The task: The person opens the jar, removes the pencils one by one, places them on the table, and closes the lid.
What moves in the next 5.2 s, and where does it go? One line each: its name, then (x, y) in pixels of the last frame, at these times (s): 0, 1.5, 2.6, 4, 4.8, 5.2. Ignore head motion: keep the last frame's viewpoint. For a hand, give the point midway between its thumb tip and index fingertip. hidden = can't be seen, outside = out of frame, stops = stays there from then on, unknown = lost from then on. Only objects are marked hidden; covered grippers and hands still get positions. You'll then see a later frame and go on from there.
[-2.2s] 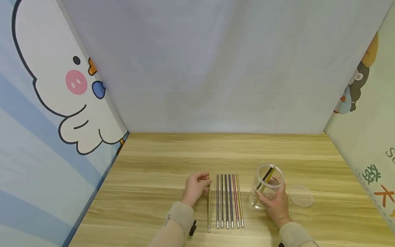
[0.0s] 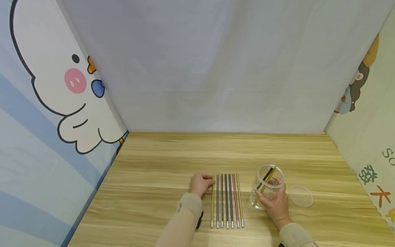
yellow striped pencil: (212, 200) (213, 181) stops
left hand: (211, 176) (212, 170) (237, 164) (266, 182) stops

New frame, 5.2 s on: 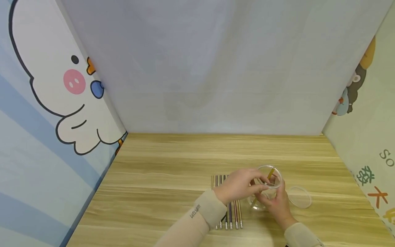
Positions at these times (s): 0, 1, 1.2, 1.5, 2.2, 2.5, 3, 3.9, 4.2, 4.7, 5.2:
black pencil: hidden hidden hidden hidden hidden (264, 177) (260, 178) (258, 166) (257, 164) (247, 160) (229, 164)
left hand: (262, 182) (262, 180) (263, 178) (265, 176) (265, 176) (263, 171) (262, 164) (254, 149) (251, 147) (239, 140) (225, 138)

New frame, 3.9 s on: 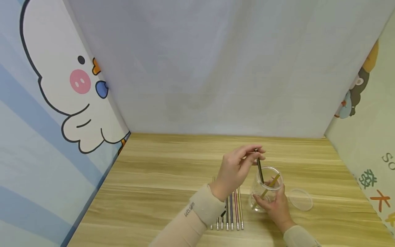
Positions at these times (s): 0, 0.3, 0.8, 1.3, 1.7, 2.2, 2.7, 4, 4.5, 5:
black pencil: (259, 167) (258, 165) (247, 160) (230, 162) (219, 165) hidden (209, 184) (207, 194) stops
left hand: (256, 150) (252, 148) (241, 141) (227, 139) (219, 144) (211, 150) (210, 158) (209, 172) stops

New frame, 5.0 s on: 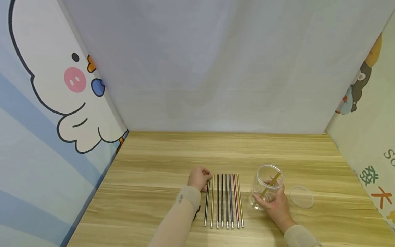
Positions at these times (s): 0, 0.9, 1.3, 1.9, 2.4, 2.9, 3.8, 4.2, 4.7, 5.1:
left hand: (209, 171) (205, 165) (210, 158) (223, 156) (237, 158) (251, 159) (269, 166) (272, 169) (271, 170) (268, 165)

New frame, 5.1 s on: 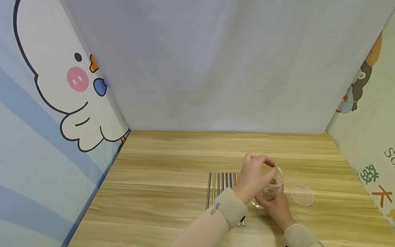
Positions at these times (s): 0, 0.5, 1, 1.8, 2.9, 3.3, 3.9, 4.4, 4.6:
yellow pencil: (270, 180) (267, 168) (262, 154) (244, 152) (206, 172) (201, 179) (200, 194) (203, 195) (203, 197)
left hand: (269, 164) (262, 150) (256, 140) (237, 137) (205, 146) (202, 152) (203, 165) (204, 169) (204, 170)

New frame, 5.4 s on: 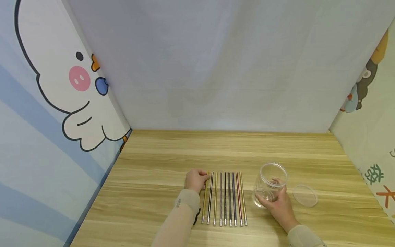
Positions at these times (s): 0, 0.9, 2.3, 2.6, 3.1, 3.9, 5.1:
left hand: (206, 172) (206, 173) (225, 156) (236, 161) (255, 170) (266, 177) (266, 179)
right hand: (258, 184) (258, 183) (281, 182) (290, 181) (300, 184) (296, 188) (293, 187)

